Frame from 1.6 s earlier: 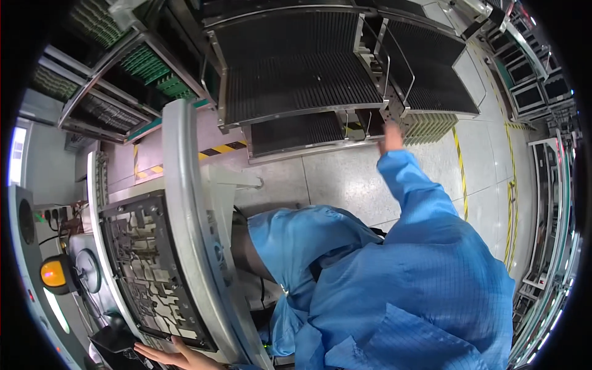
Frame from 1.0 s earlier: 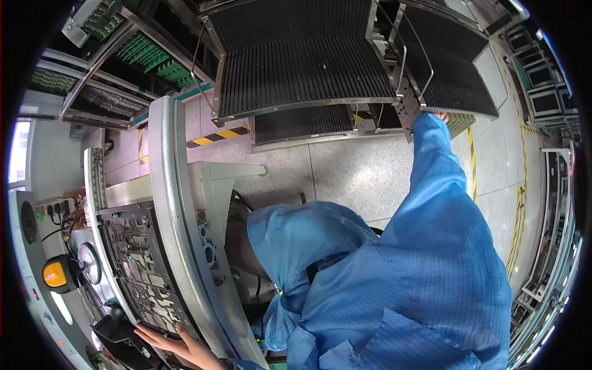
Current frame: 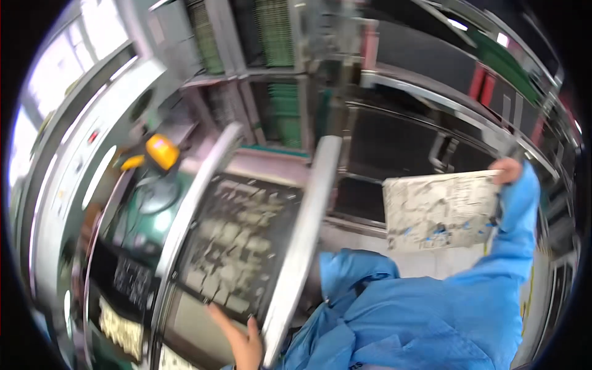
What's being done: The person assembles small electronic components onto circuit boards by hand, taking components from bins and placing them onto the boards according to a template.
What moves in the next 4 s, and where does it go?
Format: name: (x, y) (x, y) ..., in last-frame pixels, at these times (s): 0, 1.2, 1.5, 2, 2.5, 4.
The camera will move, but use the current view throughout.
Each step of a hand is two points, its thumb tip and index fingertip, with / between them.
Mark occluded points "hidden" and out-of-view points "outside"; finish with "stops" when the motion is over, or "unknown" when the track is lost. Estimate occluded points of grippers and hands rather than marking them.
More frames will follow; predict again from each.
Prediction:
cream circuit board: (440, 211) (236, 170) (246, 196) (236, 268) (248, 257) (236, 269)
left hand: (250, 323)/(213, 307) (231, 330)/(191, 313) (215, 341)/(186, 326) (219, 340)/(213, 324) (219, 354)/(205, 340) (179, 303)/(174, 289)
right hand: (492, 186)/(488, 185) (271, 153)/(262, 158) (288, 167)/(277, 171) (271, 208)/(255, 209) (268, 223)/(256, 203) (242, 272)/(240, 272)

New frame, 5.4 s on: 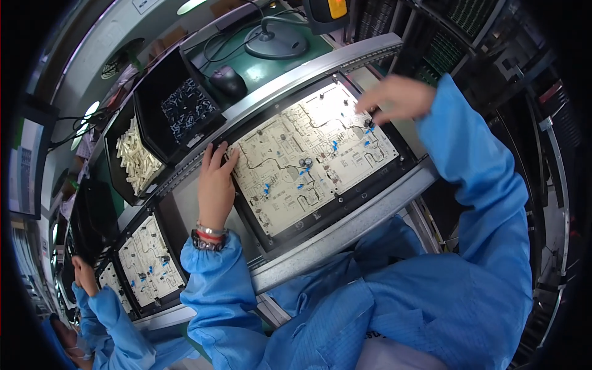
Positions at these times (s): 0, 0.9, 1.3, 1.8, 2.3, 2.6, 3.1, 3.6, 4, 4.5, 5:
small white connector: hidden hidden hidden hidden (218, 188) (251, 190) (254, 192) (252, 190) (256, 191) (254, 189) (288, 152)
small black capacitor: hidden hidden hidden hidden hidden (303, 172) (307, 154) (289, 192) (285, 212) (275, 213) (281, 204)
left hand: (225, 172)/(237, 151) (262, 232)/(228, 198) (130, 191)/(123, 181) (130, 182)/(131, 183) (217, 193)/(221, 180) (247, 195)/(251, 188) (255, 198)/(255, 186) (252, 197)/(251, 184) (256, 199)/(255, 187) (255, 195)/(253, 183) (293, 164)/(289, 144)
right hand: (377, 120)/(357, 109) (241, 140)/(223, 136) (184, 137)/(183, 136) (171, 125)/(168, 128) (293, 160)/(287, 165) (312, 164)/(300, 166) (312, 152)/(302, 151) (297, 194)/(284, 192) (293, 212)/(281, 207) (289, 214)/(278, 207) (344, 113)/(337, 108)

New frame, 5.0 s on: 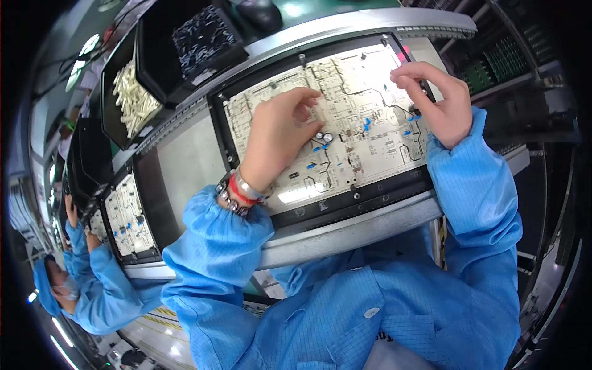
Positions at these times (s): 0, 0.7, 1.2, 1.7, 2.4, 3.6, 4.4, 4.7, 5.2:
black board carrier tray: hidden hidden outside outside outside (221, 328) (221, 328) (221, 328) hidden
left hand: (320, 127)/(320, 100) (311, 139)/(312, 132) (233, 368)/outside outside outside (214, 290)/(189, 278) (140, 116)/(123, 104) (143, 111)/(144, 110) (140, 99)/(133, 90)
right hand: (405, 81)/(398, 72) (415, 110)/(409, 100) (352, 310)/(343, 283) (242, 364)/(232, 358) (244, 351)/(236, 349) (352, 346)/(336, 332) (186, 90)/(164, 85) (197, 70)/(197, 67) (187, 58)/(188, 49)

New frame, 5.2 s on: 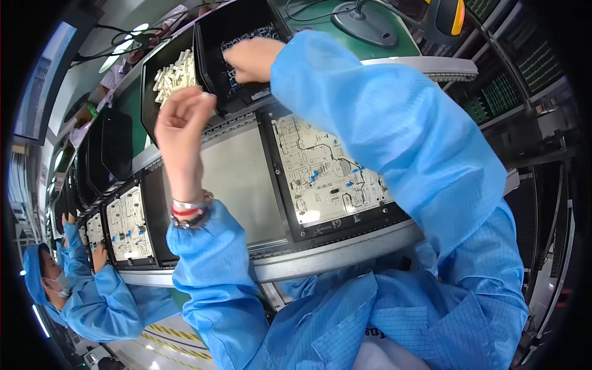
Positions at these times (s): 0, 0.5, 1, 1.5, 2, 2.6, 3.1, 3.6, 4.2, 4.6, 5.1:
cream circuit board: (342, 166) (342, 166) (342, 166) (342, 166) (342, 166) (342, 166) (342, 166) (358, 156) (199, 220) stops
black board carrier tray: (340, 173) (340, 173) (340, 173) (340, 173) (340, 173) (340, 173) (340, 173) (359, 161) (201, 223) stops
black board carrier tray: hidden hidden hidden hidden hidden hidden hidden hidden (263, 340) (262, 341) (285, 350)
small white connector: (207, 95) (324, 128) (376, 147) (375, 143) (389, 124) (425, 112) (428, 113) hidden hidden hidden hidden
small black capacitor: hidden (399, 144) (413, 161) (405, 172) (404, 170) (408, 163) (408, 163) hidden hidden hidden hidden
left hand: (205, 100)/(197, 91) (319, 136)/(320, 125) (375, 151)/(377, 139) (375, 151)/(377, 137) (390, 131)/(390, 116) (426, 122)/(425, 105) (426, 121)/(431, 107) (411, 155)/(427, 136) (215, 341)/(210, 339) (223, 345)/(220, 344) outside
right hand: (242, 76)/(244, 68) (404, 152)/(394, 141) (416, 164)/(412, 159) (413, 174)/(409, 168) (415, 177)/(408, 165) (470, 97)/(464, 83) (477, 100)/(472, 89) (440, 130)/(445, 136) (287, 245)/(293, 240) (298, 263)/(299, 258) (333, 364)/(307, 346)

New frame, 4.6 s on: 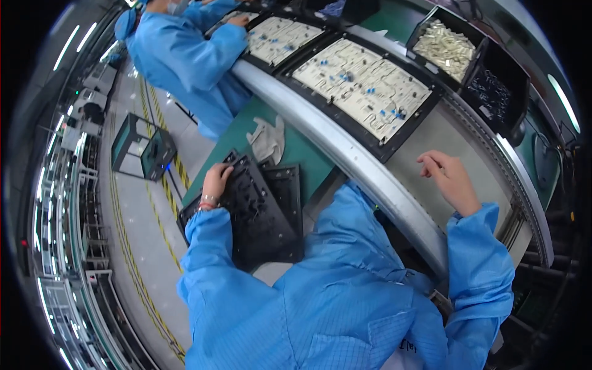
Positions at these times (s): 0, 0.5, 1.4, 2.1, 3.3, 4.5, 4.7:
cream circuit board: hidden hidden hidden hidden outside (537, 210) (537, 209)
black board carrier tray: (246, 211) (333, 207) (486, 205) (500, 211) (495, 202) (495, 175) (494, 174)
left hand: (230, 169)/(227, 167) (330, 177)/(322, 137) (465, 149)/(463, 148) (472, 153)/(473, 153) (464, 143)/(466, 152) (458, 130)/(462, 134) (457, 130)/(460, 130)
right hand: (424, 160)/(420, 163) (383, 246)/(375, 210) (535, 234)/(524, 230) (448, 319)/(446, 320) outside (549, 257)/(545, 247) (550, 255)/(546, 245)

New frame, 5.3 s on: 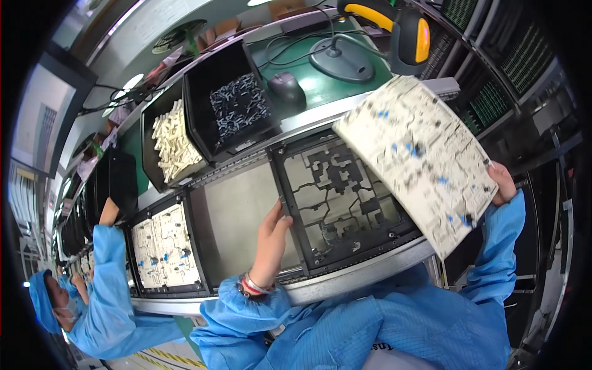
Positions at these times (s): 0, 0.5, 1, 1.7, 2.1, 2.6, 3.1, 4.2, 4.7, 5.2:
cream circuit board: (418, 162) (392, 231) (380, 187) (368, 186) (358, 187) stops
left hand: (288, 219)/(282, 199) (298, 230)/(295, 198) (281, 222)/(267, 191) (316, 255)/(324, 233) (324, 258)/(324, 230) (314, 265)/(327, 233) (327, 251)/(326, 231) (289, 174)/(296, 164) (279, 183)/(292, 169) (267, 187)/(283, 171)
right hand: (489, 166)/(472, 160) (465, 166)/(443, 175) (439, 177)/(440, 146) (426, 173)/(418, 146) (458, 189)/(446, 170) (399, 232)/(388, 226) (445, 204)/(436, 186) (356, 133)/(350, 123) (396, 120)/(395, 111) (379, 117)/(384, 115)

